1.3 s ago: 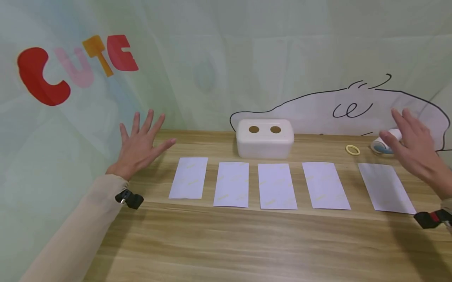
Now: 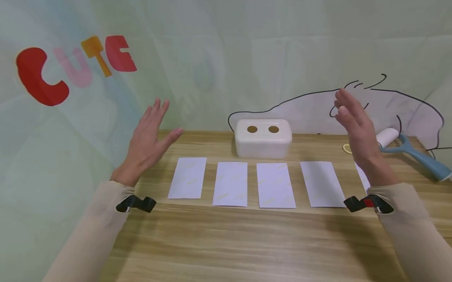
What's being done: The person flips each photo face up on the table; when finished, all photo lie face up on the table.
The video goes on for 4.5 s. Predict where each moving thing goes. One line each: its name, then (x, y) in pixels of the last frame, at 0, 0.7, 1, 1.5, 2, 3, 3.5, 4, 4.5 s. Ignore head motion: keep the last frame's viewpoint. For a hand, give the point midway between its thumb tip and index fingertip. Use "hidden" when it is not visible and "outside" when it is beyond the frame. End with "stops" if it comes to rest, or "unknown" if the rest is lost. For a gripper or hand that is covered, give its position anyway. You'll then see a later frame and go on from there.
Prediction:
right hand: (329, 101) (274, 113) (253, 118) (226, 131) (208, 147) (194, 168) (193, 170) (195, 169) (197, 173)

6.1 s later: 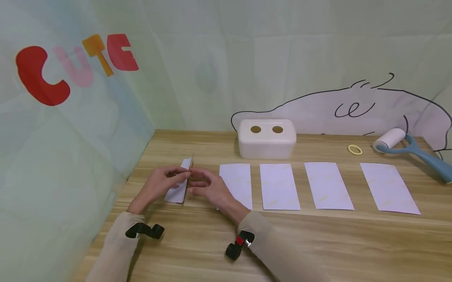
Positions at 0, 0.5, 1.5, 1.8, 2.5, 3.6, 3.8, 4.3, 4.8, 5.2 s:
pink sunset silhouette photo: (181, 180) (182, 178) (183, 171) (183, 171) (184, 175) (183, 181) stops
left hand: (181, 172) (174, 169) (164, 165) (162, 166) (163, 165) (164, 176) (165, 176) (164, 176) (168, 171) (189, 170)
right hand: (181, 179) (181, 180) (180, 175) (186, 173) (189, 174) (186, 181) (186, 182) (187, 182) (191, 178) (207, 170)

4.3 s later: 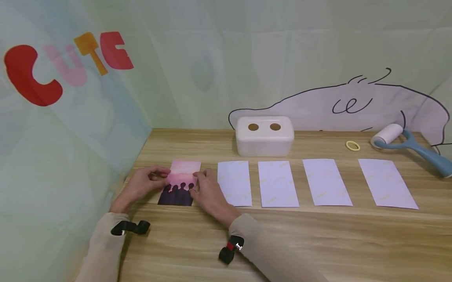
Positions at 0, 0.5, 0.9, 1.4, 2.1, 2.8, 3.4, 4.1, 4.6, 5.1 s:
family portrait photo: (234, 183) (234, 183) (234, 183) (234, 183) (234, 183) (234, 183) (234, 180) (232, 180) (229, 182) (222, 185)
left hand: (162, 176) (166, 171) (186, 169) (206, 176) (219, 186) (222, 191) (220, 190) (218, 192) (219, 184) (220, 173)
right hand: (185, 181) (189, 177) (205, 169) (228, 166) (236, 170) (238, 170) (240, 169) (241, 171) (233, 170) (224, 172)

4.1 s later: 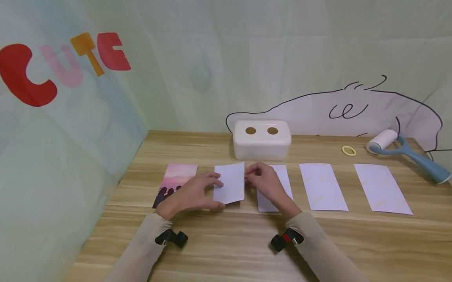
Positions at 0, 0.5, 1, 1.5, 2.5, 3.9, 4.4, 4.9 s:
family portrait photo: (230, 183) (226, 185) (219, 188) (218, 186) (216, 176) (219, 184) stops
left hand: (215, 196) (216, 187) (217, 176) (213, 173) (196, 161) (198, 174) (199, 178) (199, 180)
right hand: (238, 174) (230, 173) (221, 175) (215, 177) (219, 175) (224, 180) stops

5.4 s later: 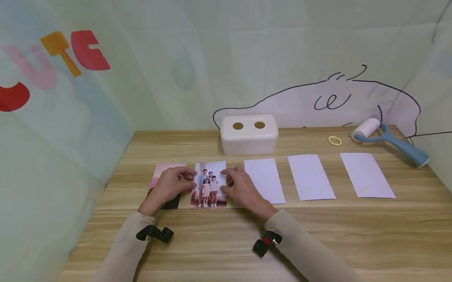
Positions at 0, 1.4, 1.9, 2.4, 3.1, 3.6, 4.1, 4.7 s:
left hand: (188, 180) (232, 172) (245, 177) (251, 183) (254, 191) (252, 186) stops
right hand: (213, 180) (252, 163) (264, 162) (265, 167) stops

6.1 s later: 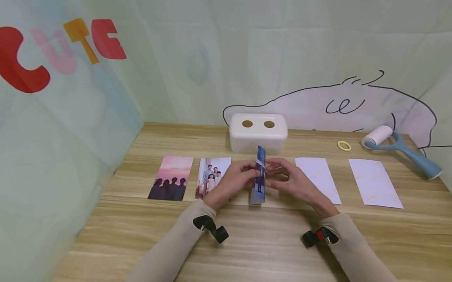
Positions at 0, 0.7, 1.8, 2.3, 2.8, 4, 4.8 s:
left hand: (252, 170) (246, 164) (243, 161) (242, 165) (240, 169) (241, 174) (241, 175)
right hand: (256, 171) (260, 167) (267, 165) (267, 166) (267, 168) (266, 172) (266, 174)

